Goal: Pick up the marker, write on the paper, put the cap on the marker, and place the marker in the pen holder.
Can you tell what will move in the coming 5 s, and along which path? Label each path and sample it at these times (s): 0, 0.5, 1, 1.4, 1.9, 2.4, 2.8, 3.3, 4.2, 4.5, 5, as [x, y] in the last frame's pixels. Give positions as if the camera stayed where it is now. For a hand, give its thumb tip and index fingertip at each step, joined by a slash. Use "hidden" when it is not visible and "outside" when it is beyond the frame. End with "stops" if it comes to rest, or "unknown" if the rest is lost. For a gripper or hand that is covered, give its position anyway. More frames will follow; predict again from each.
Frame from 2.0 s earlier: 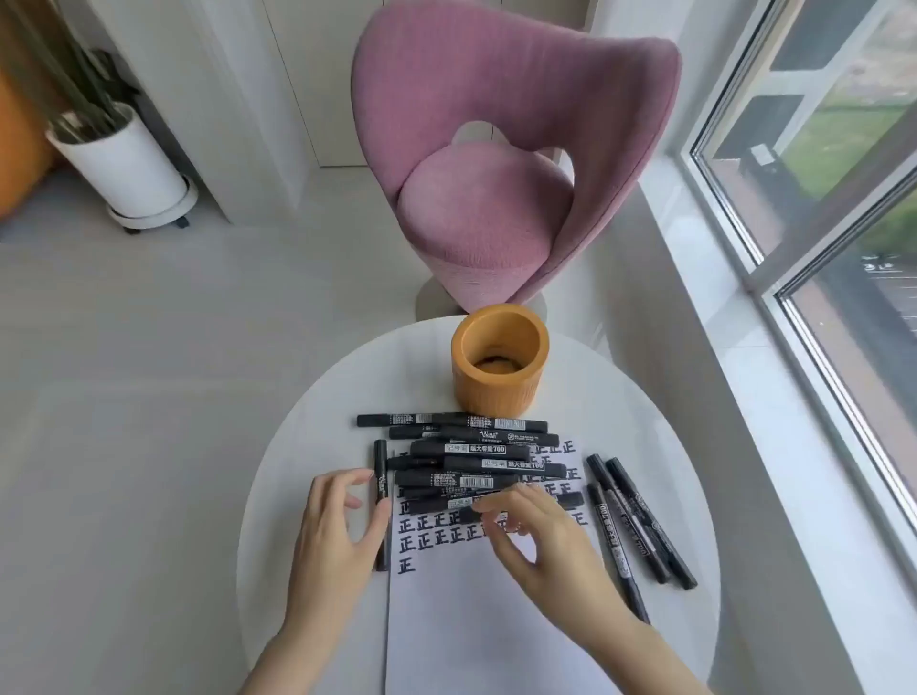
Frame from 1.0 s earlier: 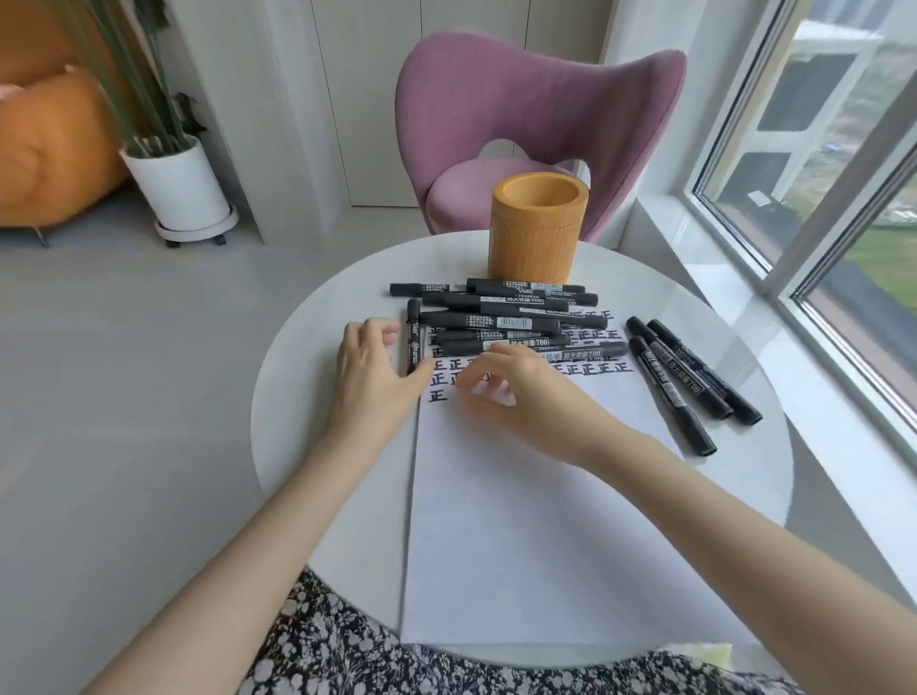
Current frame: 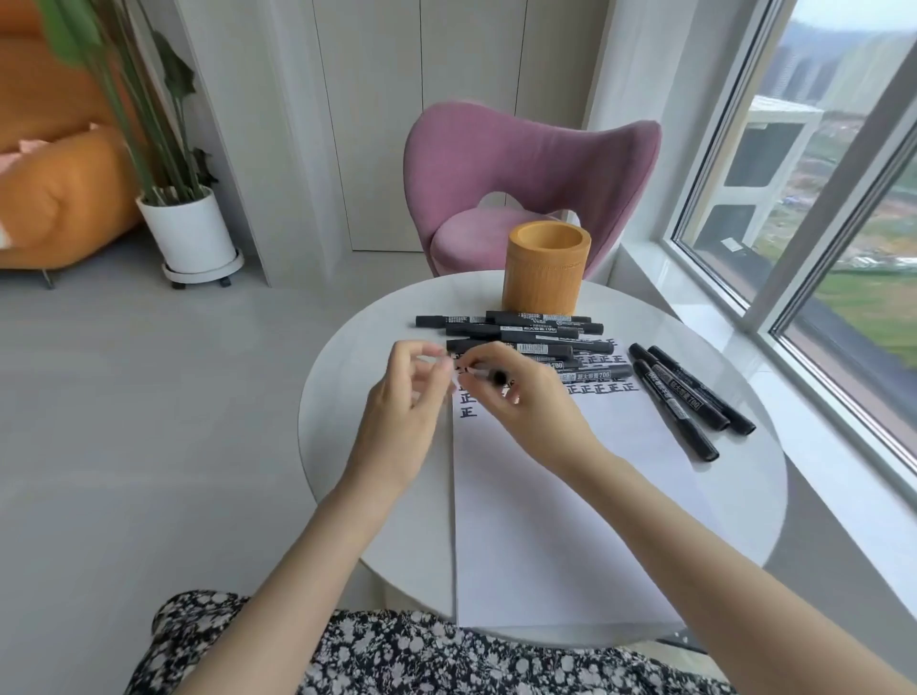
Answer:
black marker: [466, 371] [506, 364] [492, 362] [556, 357] [545, 364] [541, 370] stops
left hand: [451, 365]/[446, 356] [483, 388]/[491, 377] [485, 375]/[491, 380] [452, 385]/[462, 373] [462, 417]/[465, 401] [463, 421]/[465, 403] [464, 421]/[464, 405] [464, 417]/[466, 403] stops
right hand: [468, 379]/[460, 373] [484, 358]/[498, 391] [476, 350]/[488, 379] [515, 342]/[551, 370] [498, 352]/[523, 397] [506, 365]/[521, 384] stops

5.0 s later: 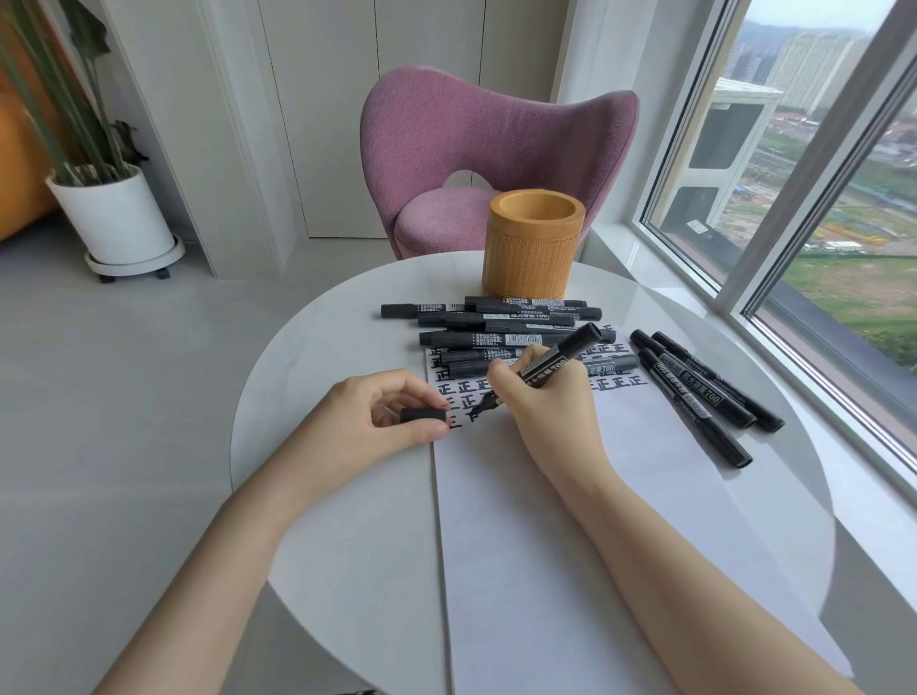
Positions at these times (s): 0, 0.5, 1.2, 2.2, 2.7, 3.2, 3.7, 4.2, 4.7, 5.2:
black marker: [539, 370] [534, 372] [544, 369] [536, 360] [536, 361] [519, 362] [521, 334] [579, 134] [562, 195] [552, 195]
left hand: [450, 426]/[449, 410] [449, 427]/[448, 410] [450, 425]/[452, 410] [472, 395]/[465, 377] [480, 390]/[471, 391] [477, 376]/[466, 372] [513, 302]/[498, 328] [477, 330]/[492, 335] [475, 346]/[492, 348] [491, 363]/[506, 366]
right hand: [499, 365]/[525, 385] [496, 373]/[519, 391] [503, 373]/[525, 387] [481, 343]/[528, 372] [475, 351]/[514, 388] [510, 357]/[535, 305] [502, 350]/[507, 336] [568, 119]/[581, 120] [554, 189]/[568, 183] [662, 291]/[659, 286]

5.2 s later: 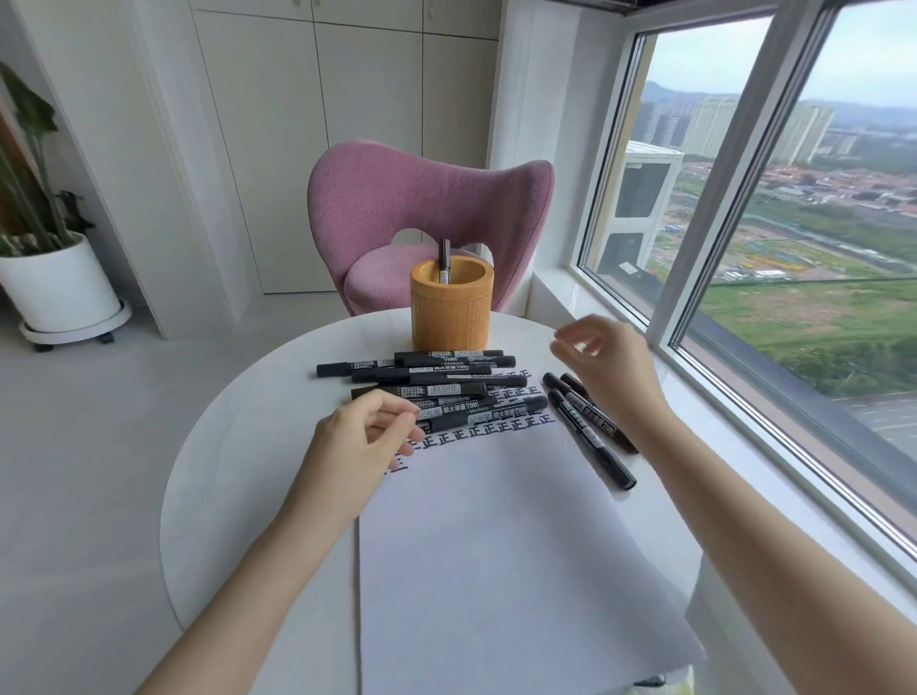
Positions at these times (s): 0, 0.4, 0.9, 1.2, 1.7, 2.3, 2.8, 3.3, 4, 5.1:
black marker: [590, 437] [585, 434] [561, 404] [453, 418] [466, 423] [443, 426] [480, 401] [469, 413] [461, 416] [469, 416]
left hand: [406, 414]/[419, 416] [434, 435]/[449, 438] [458, 444]/[465, 435] [472, 463]/[479, 446] [447, 437]/[479, 422] [429, 444]/[430, 463] [365, 460]/[362, 445] [389, 505]/[376, 485] stops
right hand: [555, 340]/[553, 335] [589, 432]/[603, 436] [561, 415]/[568, 431] [458, 443]/[470, 453] [432, 423]/[443, 455] [412, 421]/[420, 454] [451, 396]/[450, 405] [430, 409]/[448, 446] [421, 412]/[439, 441] [432, 416]/[452, 441]

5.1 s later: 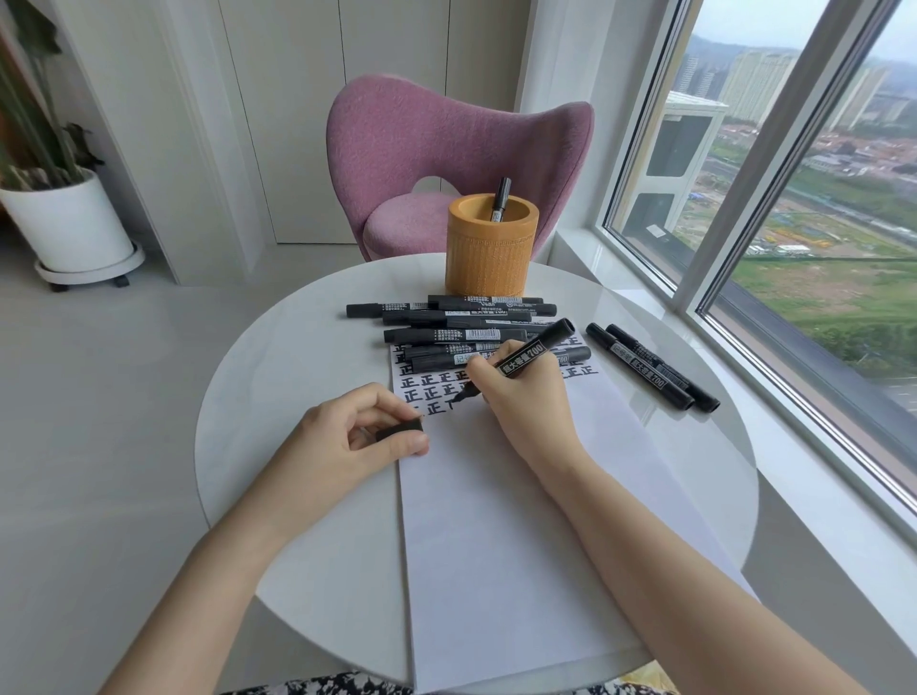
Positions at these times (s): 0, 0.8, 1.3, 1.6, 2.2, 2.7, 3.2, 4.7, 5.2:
black marker: [514, 361] [507, 364] [511, 363] [511, 362] [535, 351] [526, 358] [536, 348] hidden [479, 208]
left hand: [430, 439]/[419, 423] [430, 439]/[419, 422] [431, 440]/[420, 421] [431, 440]/[420, 422] [429, 418]/[420, 400] [476, 393]/[452, 371] [496, 377]/[483, 372] [508, 191]/[507, 171] [508, 273]/[518, 269]
right hand: [474, 360]/[494, 386] [463, 359]/[493, 390] [468, 365]/[493, 390] [473, 367]/[498, 390] [483, 329]/[504, 365] [511, 332]/[560, 360] [515, 340]/[561, 361] [531, 382]/[526, 404] [656, 366]/[657, 356]

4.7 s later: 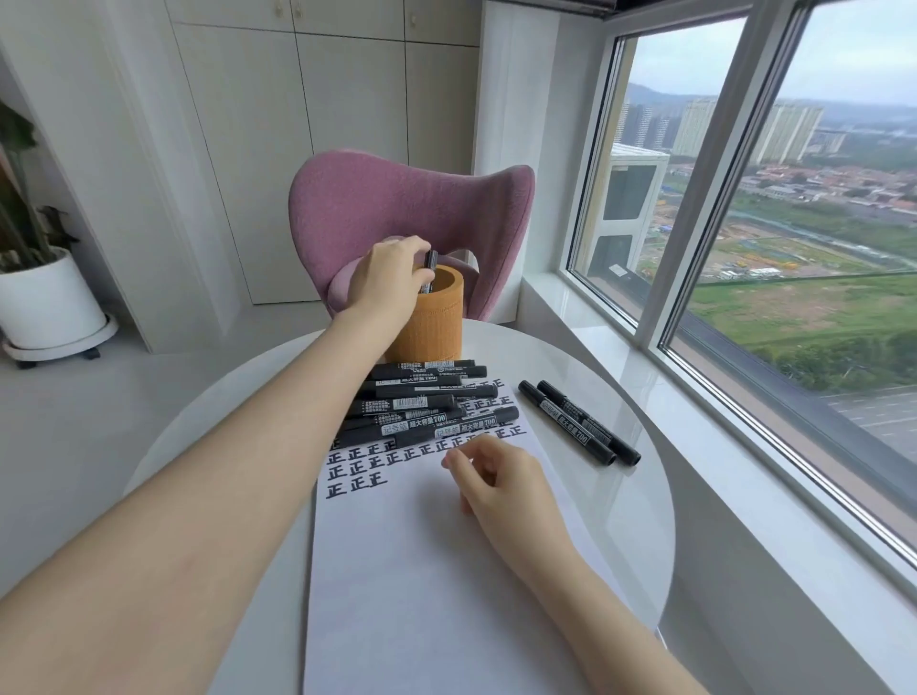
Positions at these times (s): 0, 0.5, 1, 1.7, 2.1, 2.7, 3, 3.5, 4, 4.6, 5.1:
black marker: [567, 423] [567, 423] [555, 419] [497, 405] [432, 443] [411, 442] [409, 440] [456, 413] [453, 429] stops
left hand: [427, 265]/[427, 245] [418, 348]/[429, 342] [400, 448]/[420, 448] [405, 469]/[409, 401] [405, 454]/[399, 440] [396, 465]/[387, 500] [391, 459]/[384, 500] [322, 456]/[340, 448] [344, 479]/[337, 486] [348, 488]/[342, 498] [350, 488]/[343, 498]
right hand: [450, 450]/[447, 472] [577, 422]/[580, 412] [573, 430]/[582, 430] [515, 420]/[519, 421] [455, 419]/[457, 442] [403, 421]/[400, 465] [397, 422]/[396, 467] [433, 392]/[458, 443] [418, 417]/[453, 458] [415, 421]/[440, 455] [421, 425]/[433, 455]

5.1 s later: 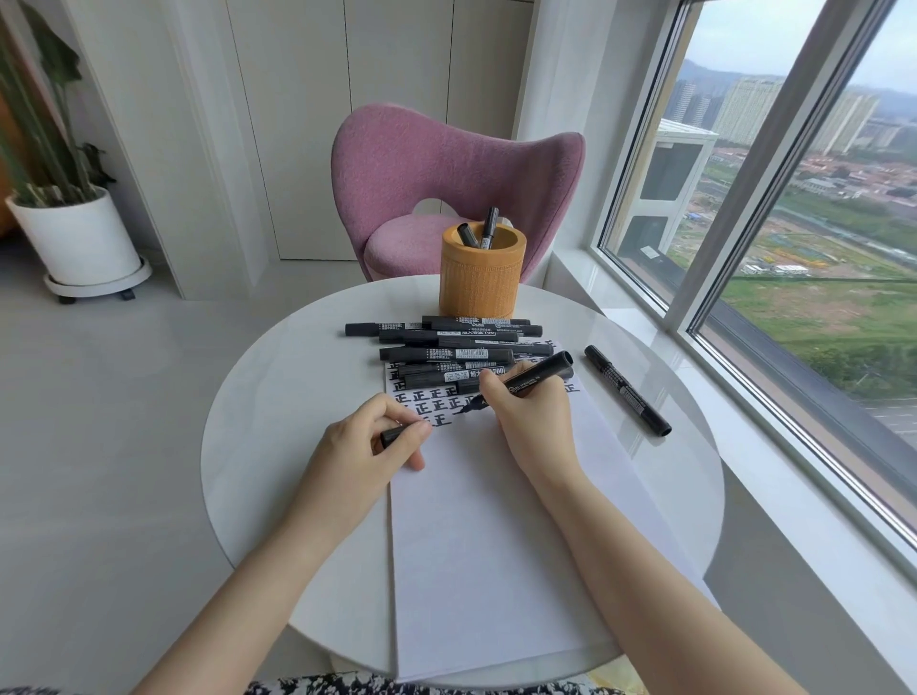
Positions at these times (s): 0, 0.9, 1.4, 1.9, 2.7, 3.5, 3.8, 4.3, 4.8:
black marker: [517, 381] [517, 384] [514, 385] [514, 385] [523, 382] [524, 372] [498, 383] [511, 365] [432, 243]
left hand: [425, 423]/[418, 432] [425, 424]/[418, 434] [426, 422]/[420, 434] [426, 421]/[420, 434] [427, 423]/[421, 434] [421, 413]/[406, 402] [437, 404]/[426, 396] [465, 369]/[462, 383] [408, 236]/[408, 218]
right hand: [488, 374]/[497, 402] [491, 379]/[506, 396] [484, 374]/[502, 397] [486, 381]/[504, 397] [497, 381]/[511, 395] [485, 356]/[535, 386] [475, 365]/[514, 390] [481, 350]/[519, 378] [511, 360]/[516, 385]

